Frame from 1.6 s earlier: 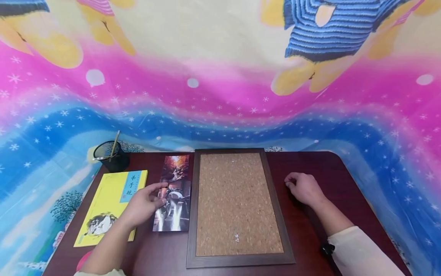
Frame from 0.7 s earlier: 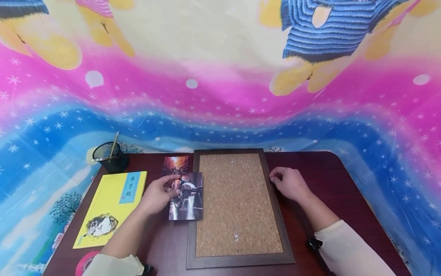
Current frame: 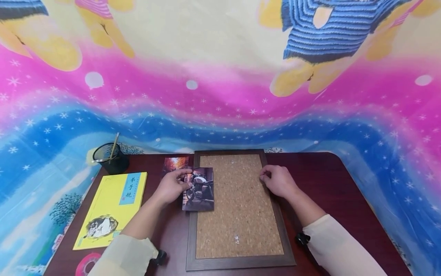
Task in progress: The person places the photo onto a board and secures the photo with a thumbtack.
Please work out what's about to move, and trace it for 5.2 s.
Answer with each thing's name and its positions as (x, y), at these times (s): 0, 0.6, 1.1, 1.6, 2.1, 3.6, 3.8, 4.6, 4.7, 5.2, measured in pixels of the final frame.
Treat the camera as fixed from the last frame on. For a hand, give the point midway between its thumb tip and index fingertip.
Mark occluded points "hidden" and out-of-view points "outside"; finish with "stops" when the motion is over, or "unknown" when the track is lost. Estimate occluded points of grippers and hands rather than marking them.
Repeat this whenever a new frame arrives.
motorcycle photo: (198, 189) (208, 183) (217, 179) (219, 177) (222, 175) stops
small thumbtack: (260, 177) (249, 174) (244, 171) (238, 168) (234, 165) (223, 158) (223, 158) (221, 158) (221, 158) hidden
left hand: (194, 178) (204, 172) (212, 169) (215, 167) (217, 166) stops
right hand: (263, 177) (253, 173) (247, 171) (240, 168) (237, 165) (225, 158) stops

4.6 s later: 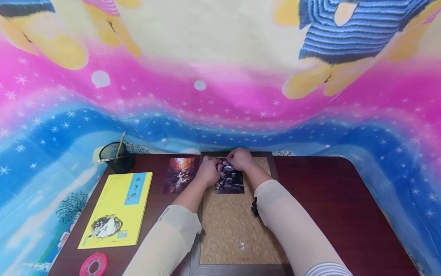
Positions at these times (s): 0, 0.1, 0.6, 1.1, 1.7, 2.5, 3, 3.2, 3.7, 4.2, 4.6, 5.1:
left hand: (224, 166) (224, 167) (224, 166) (223, 166) (223, 166) (224, 167) (224, 166) (224, 167) (224, 169) (223, 168) (218, 170) (211, 175)
right hand: (230, 160) (230, 160) (232, 161) (233, 159) (231, 158) (231, 158) (231, 159) (231, 159) (231, 159) (236, 161) (244, 164) (257, 171)

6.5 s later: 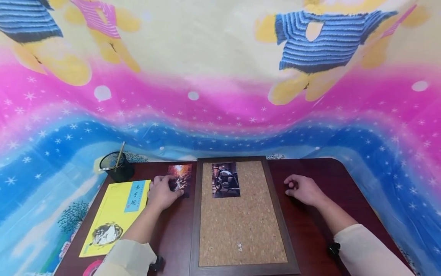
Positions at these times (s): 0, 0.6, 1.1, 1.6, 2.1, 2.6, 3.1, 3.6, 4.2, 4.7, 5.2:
autumn forest stream photo: (179, 181) (179, 181) (177, 182) (178, 183) (178, 183) (176, 183) (178, 184) (190, 189) (206, 199) (214, 205) (223, 212)
small thumbtack: (288, 191) (288, 191) (286, 192) (288, 192) (287, 192) (287, 192) (285, 191) (281, 192) (273, 192) (265, 193) (258, 194)
left hand: (178, 185) (174, 185) (175, 186) (172, 185) (172, 185) (169, 185) (171, 186) (183, 192) (198, 201) (207, 207) (215, 215)
right hand: (288, 189) (294, 192) (289, 191) (290, 191) (290, 192) (290, 191) (289, 190) (284, 191) (276, 192) (268, 193) (261, 194)

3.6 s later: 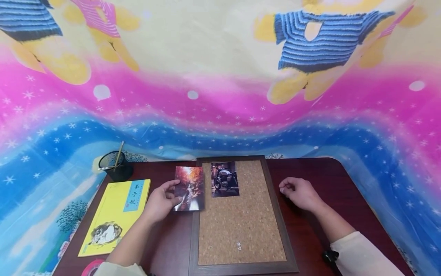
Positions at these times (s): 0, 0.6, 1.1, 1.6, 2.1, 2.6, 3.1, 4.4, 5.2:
autumn forest stream photo: (189, 189) (205, 198) (213, 204) (222, 211) (230, 220) (232, 222) stops
small thumbtack: (280, 191) (272, 191) (264, 192) (257, 193) (250, 195) (240, 197) (233, 200) (228, 201) (228, 200)
left hand: (182, 191) (197, 201) (207, 206) (214, 214) (222, 221) (225, 224) stops
right hand: (283, 190) (275, 191) (267, 192) (260, 193) (253, 194) (243, 197) (236, 200) (231, 203) (232, 200)

